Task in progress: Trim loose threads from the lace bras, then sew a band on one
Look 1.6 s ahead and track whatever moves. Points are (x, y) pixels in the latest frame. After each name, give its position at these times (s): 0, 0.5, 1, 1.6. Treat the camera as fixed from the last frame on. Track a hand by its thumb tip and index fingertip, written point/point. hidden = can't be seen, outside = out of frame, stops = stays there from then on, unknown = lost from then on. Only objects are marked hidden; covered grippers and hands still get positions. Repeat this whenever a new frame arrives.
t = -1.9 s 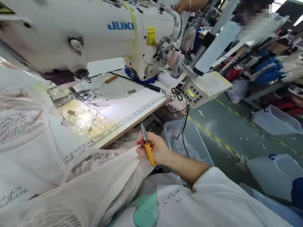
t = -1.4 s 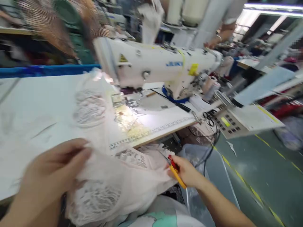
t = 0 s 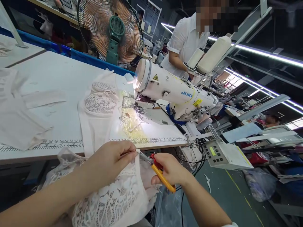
left hand: (136, 152)/(131, 162) (139, 154)/(128, 165) (139, 157)/(128, 164) (138, 157)/(127, 163)
right hand: (146, 187)/(159, 170) (148, 180)/(164, 169) (150, 185)/(160, 171) (146, 182)/(157, 175)

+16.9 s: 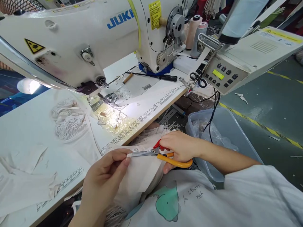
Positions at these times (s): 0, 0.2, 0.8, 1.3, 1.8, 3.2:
scissors with yellow and red handles: (159, 153) (158, 154) (162, 140) (159, 153) (159, 152) (162, 151)
pale pink lace bra: (133, 180) (132, 180) (135, 179) (133, 181) (133, 181) (129, 193)
right hand: (162, 170)/(166, 154) (160, 175)/(166, 155) (157, 162)/(165, 147) (162, 171)/(168, 154) (164, 161)/(170, 155) (155, 157)/(160, 154)

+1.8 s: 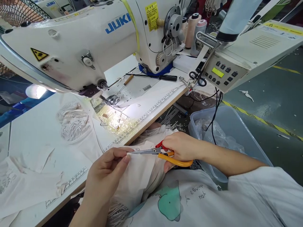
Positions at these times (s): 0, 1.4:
pale pink lace bra: (134, 180) (130, 192)
right hand: (165, 161)/(171, 155) (154, 156)/(160, 153)

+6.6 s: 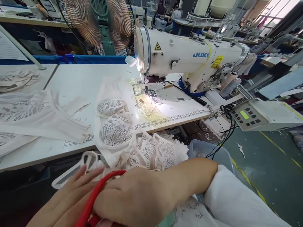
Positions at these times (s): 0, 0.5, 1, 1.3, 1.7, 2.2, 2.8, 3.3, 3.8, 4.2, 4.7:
scissors with yellow and red handles: (97, 199) (121, 155) (113, 164) (112, 153) (107, 143) (102, 149) (149, 166) (147, 170) (146, 170) (146, 168) (156, 137)
pale pink lace bra: (90, 169) (102, 200) (124, 184) (130, 177) (131, 175) (129, 176) (118, 184) (117, 193) (122, 192) (123, 187) (138, 180)
right hand: outside/(111, 218) (134, 155)/(136, 152) (134, 159)/(137, 154) (130, 156)/(136, 147) (126, 149)/(133, 143) (124, 154)/(131, 145) (154, 189)/(160, 171) (149, 202)/(159, 184) (145, 200)/(156, 177) (144, 189)/(156, 175) (147, 157)/(150, 146)

